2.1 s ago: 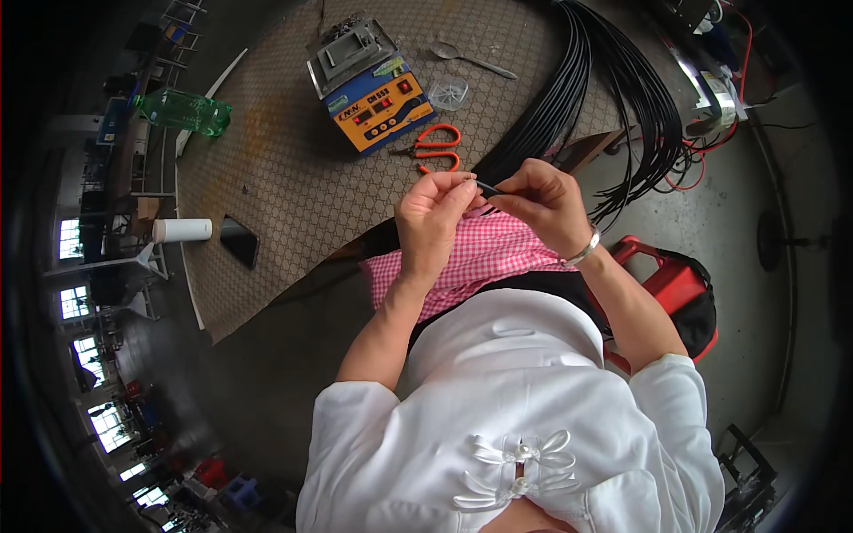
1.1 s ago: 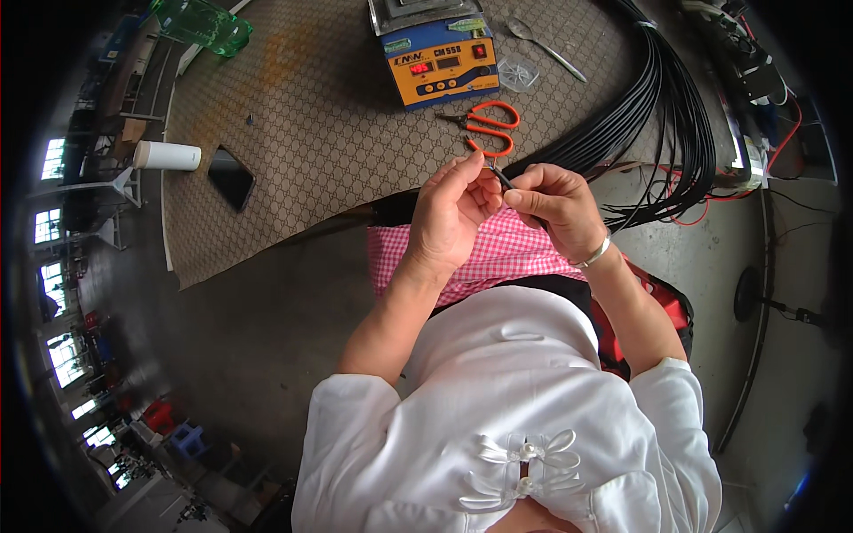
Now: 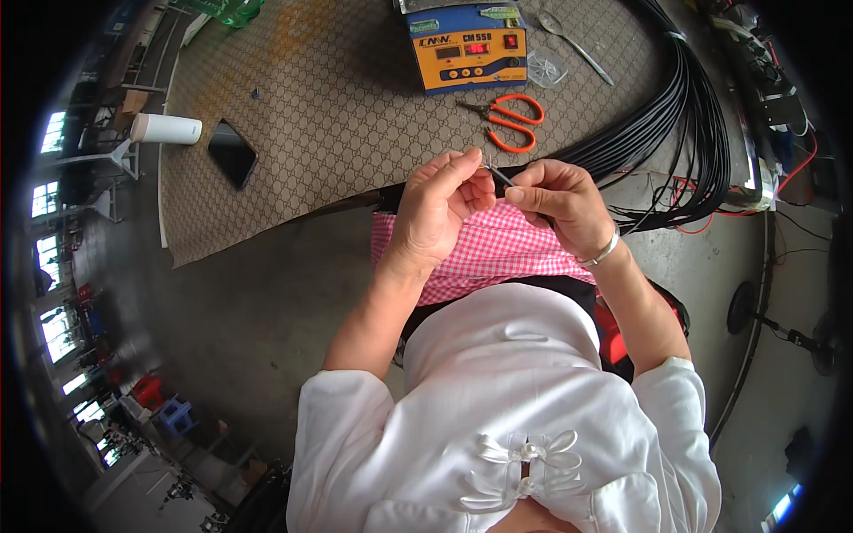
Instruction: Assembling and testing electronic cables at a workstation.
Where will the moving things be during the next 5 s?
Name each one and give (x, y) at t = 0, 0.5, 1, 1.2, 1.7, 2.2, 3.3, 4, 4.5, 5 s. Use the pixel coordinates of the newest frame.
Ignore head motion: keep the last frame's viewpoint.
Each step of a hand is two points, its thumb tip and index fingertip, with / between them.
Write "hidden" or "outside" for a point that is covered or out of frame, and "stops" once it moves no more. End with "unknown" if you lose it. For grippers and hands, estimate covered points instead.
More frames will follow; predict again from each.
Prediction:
black cable with stripped end: (504, 179) (502, 178) (501, 180) (501, 184) (501, 187) (506, 181) (516, 176) (512, 169) (577, 83) (568, 74)
left hand: (467, 150)/(478, 167) (463, 151)/(478, 168) (463, 154)/(477, 168) (464, 155)/(474, 170) (466, 162)/(473, 172) (467, 160)/(489, 161) (472, 150)/(495, 167) (471, 148)/(492, 151) (464, 156)/(478, 157) (461, 165)/(472, 165)
right hand: (515, 192)/(518, 190) (515, 192)/(516, 189) (515, 192)/(514, 191) (514, 195)/(514, 194) (514, 198)/(514, 196) (523, 186)/(513, 198) (535, 178)/(524, 193) (533, 170)/(519, 175) (586, 90)/(584, 90) (577, 70)/(581, 73)

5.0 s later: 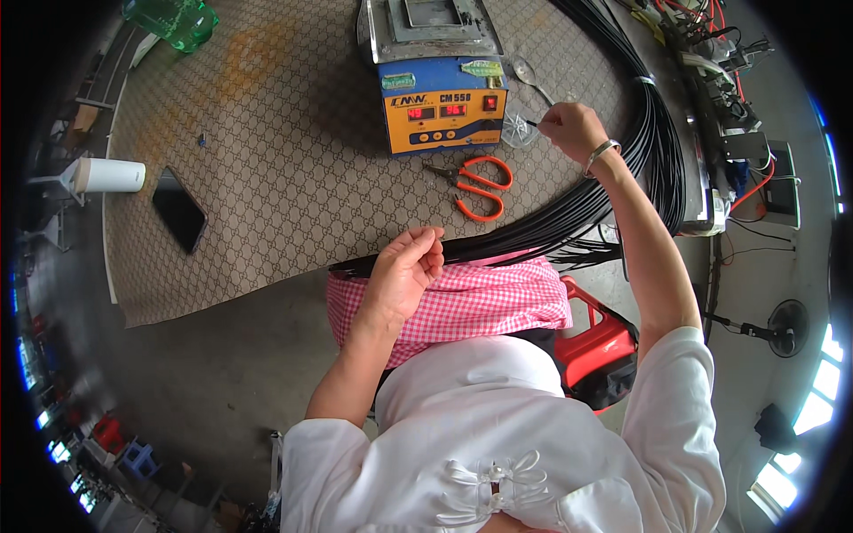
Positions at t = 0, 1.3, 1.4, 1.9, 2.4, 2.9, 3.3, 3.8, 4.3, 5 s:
black cable with stripped end: (534, 124) (508, 24) (489, 12) (466, 14) (461, 16) (463, 13) (464, 18) (466, 14) (456, 18) (467, 14)
right hand: (545, 121)/(547, 123) (522, 23)/(527, 20) (502, 10)/(507, 8) (472, 9)/(476, 5) (469, 8)/(470, 7) (472, 8)/(473, 4) (472, 12)/(474, 9) (476, 5)/(478, 5) (469, 2)/(469, 2) (472, 5)/(476, 6)

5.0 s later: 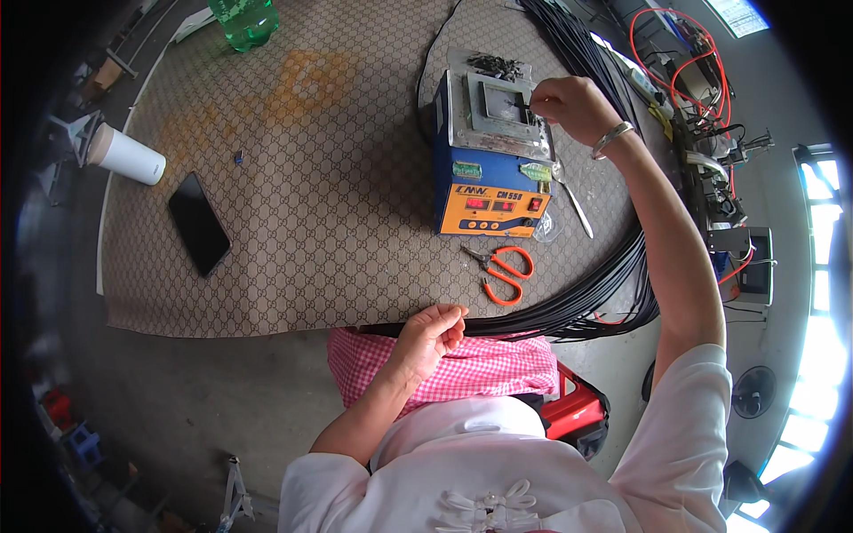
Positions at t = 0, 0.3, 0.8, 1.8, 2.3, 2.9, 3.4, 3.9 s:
black cable with stripped end: (528, 108) (520, 112) (526, 110) (536, 116) (526, 110) (527, 108) (548, 213) (523, 282)
right hand: (536, 101)/(537, 101) (529, 105)/(530, 105) (535, 106)/(535, 104) (548, 116)/(540, 117) (536, 104)/(534, 103) (537, 103)/(534, 104) (566, 216)/(554, 212) (531, 292)/(529, 280)

